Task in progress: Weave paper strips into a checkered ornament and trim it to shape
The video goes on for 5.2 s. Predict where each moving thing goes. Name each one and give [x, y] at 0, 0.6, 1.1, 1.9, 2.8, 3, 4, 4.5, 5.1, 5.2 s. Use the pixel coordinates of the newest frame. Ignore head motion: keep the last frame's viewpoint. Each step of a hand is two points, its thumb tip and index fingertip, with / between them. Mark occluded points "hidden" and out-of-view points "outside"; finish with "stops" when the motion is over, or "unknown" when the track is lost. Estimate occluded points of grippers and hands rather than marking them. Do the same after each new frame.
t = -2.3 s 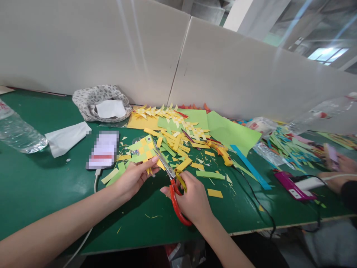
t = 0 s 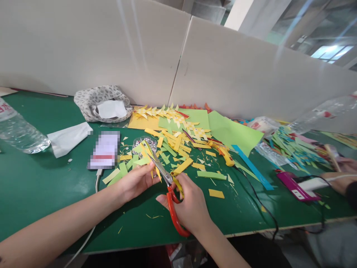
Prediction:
red and yellow handled scissors: [171, 189] [172, 190] [172, 188] [182, 177] [183, 173] [189, 173] [200, 170] [202, 170] [195, 176] [190, 179]
yellow-green checkered paper fish: [148, 158] [148, 157] [148, 156] [147, 151] [154, 154] [168, 169] [178, 166] [174, 170] [177, 205] [176, 206]
left hand: [155, 163]/[159, 164] [156, 162]/[159, 163] [156, 160]/[159, 163] [159, 160]/[157, 156] [163, 166]/[163, 165] [173, 183]/[173, 176] [171, 178]/[165, 174] [170, 179]/[168, 174] [165, 189]/[172, 196] [164, 191]/[173, 197]
right hand: [164, 193]/[175, 191] [163, 194]/[176, 194] [163, 190]/[178, 195] [171, 181]/[181, 170] [173, 178]/[183, 177] [173, 179]/[183, 177] [182, 175]/[192, 172] [185, 174]/[194, 173] [177, 186]/[188, 178] [174, 191]/[184, 182]

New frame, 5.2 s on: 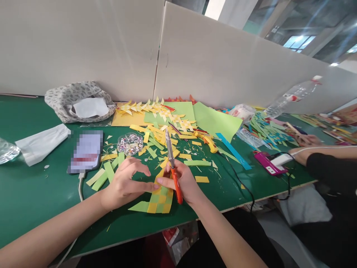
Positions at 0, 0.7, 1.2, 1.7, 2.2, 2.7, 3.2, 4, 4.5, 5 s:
red and yellow handled scissors: [173, 168] [181, 158] [175, 167] stops
yellow-green checkered paper fish: [161, 195] [141, 153] [152, 156] [154, 119] hidden hidden hidden hidden hidden hidden
folded yellow paper strip: hidden hidden hidden hidden hidden hidden hidden [167, 140] [172, 166] hidden
left hand: [150, 183]/[158, 188] [145, 160]/[142, 159] [155, 169]/[151, 162] [151, 177]/[155, 188] [158, 180]/[155, 183] [153, 173]/[158, 181] [153, 165]/[156, 176] [152, 165]/[155, 163] [153, 163]/[156, 165] unknown
right hand: [158, 182]/[169, 172] [175, 164]/[179, 160] [161, 164]/[160, 160] [157, 116]/[158, 116] [159, 142]/[160, 137] [173, 129]/[175, 126] [175, 140]/[172, 140] [170, 141]/[165, 136] [149, 110]/[144, 108] [151, 89]/[150, 87]

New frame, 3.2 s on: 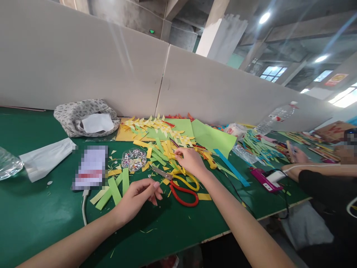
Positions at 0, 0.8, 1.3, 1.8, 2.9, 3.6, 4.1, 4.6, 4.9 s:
chain of woven paper fish with red tassels: [156, 126] [156, 126] [155, 124] [152, 119] [161, 118] [163, 122] [173, 126] [167, 138] [168, 137]
folded yellow paper strip: hidden [169, 155] [175, 183] hidden [173, 182] stops
left hand: [160, 182]/[162, 193] [158, 182]/[160, 180] [160, 180]/[161, 182] unknown
right hand: [177, 156]/[175, 157] [174, 158]/[169, 153] [152, 127]/[147, 124] [155, 108]/[153, 106] [189, 113]/[186, 114] [192, 116]/[191, 117] [195, 124]/[197, 124] [186, 135]/[187, 136] [186, 133]/[186, 133]

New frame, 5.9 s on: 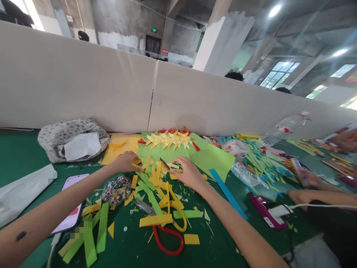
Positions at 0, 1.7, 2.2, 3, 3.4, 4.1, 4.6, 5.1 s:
folded yellow paper strip: [156, 220] [156, 220] [156, 220] [156, 220] [154, 221] [153, 211] [149, 197] [140, 199]
folded light green paper strip: hidden hidden hidden hidden hidden hidden [151, 192] [166, 192]
left hand: [143, 168]/[139, 160] [138, 152]/[138, 148] [130, 153]/[132, 150] [109, 163]/[123, 154] [130, 199]/[138, 190] [140, 215]/[144, 208] [135, 200]/[139, 192] [131, 196]/[130, 193]
right hand: [172, 170]/[173, 165] [164, 197]/[165, 202] [132, 154]/[137, 151] [165, 164]/[166, 166] [157, 227]/[163, 219] [154, 219]/[159, 213] [159, 203]/[158, 194] [176, 186]/[174, 181]

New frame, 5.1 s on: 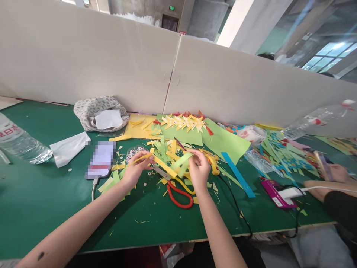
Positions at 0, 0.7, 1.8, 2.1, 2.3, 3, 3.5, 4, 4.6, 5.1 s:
folded yellow paper strip: [159, 163] [162, 166] [163, 166] [163, 163] [160, 164] [160, 165] [157, 164] [159, 165] [161, 169] [176, 193]
folded light green paper strip: [182, 160] [174, 160] [155, 185] [158, 185] [155, 182] [154, 190] [156, 187] [157, 186] [157, 191] [156, 194]
left hand: [153, 157]/[151, 156] [159, 163]/[153, 162] [161, 169]/[159, 156] [164, 174]/[159, 155] [162, 173]/[157, 154] [165, 179]/[158, 155] [164, 172]/[160, 175] [162, 171]/[160, 173] [148, 159]/[162, 174] [166, 178]/[165, 177]
right hand: [191, 156]/[189, 152] [174, 164]/[174, 161] [166, 177]/[163, 169] [166, 176]/[168, 161] [165, 179]/[168, 164] [166, 179]/[167, 172] [167, 176]/[169, 177] stops

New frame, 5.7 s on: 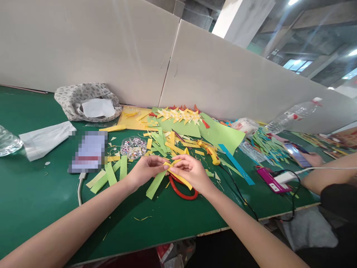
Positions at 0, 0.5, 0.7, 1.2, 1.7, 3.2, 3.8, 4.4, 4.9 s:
folded yellow paper strip: [178, 176] [168, 150] [161, 143] [157, 136] [159, 141] [176, 150] [179, 150] [177, 150] [175, 152]
folded light green paper strip: [156, 184] [151, 168] [152, 164] [156, 159] [151, 163] [169, 173] [171, 171] [172, 172] [173, 175]
folded light green paper strip: hidden hidden hidden [172, 139] [196, 134] [185, 142] [183, 142] [181, 142] [195, 142]
left hand: [173, 167]/[170, 166] [156, 148]/[152, 149] [150, 145]/[147, 146] [147, 142]/[145, 145] [150, 143]/[148, 143] [165, 156]/[166, 153] [166, 159]/[165, 152] [165, 158]/[162, 158] [165, 161]/[160, 161]
right hand: [171, 169]/[172, 161] [183, 156]/[184, 156] [173, 151]/[173, 152] [170, 141]/[175, 147] [195, 148]/[195, 151] [182, 151]/[181, 149] [174, 155]/[173, 153] [179, 150]/[179, 149] [187, 146]/[189, 144]

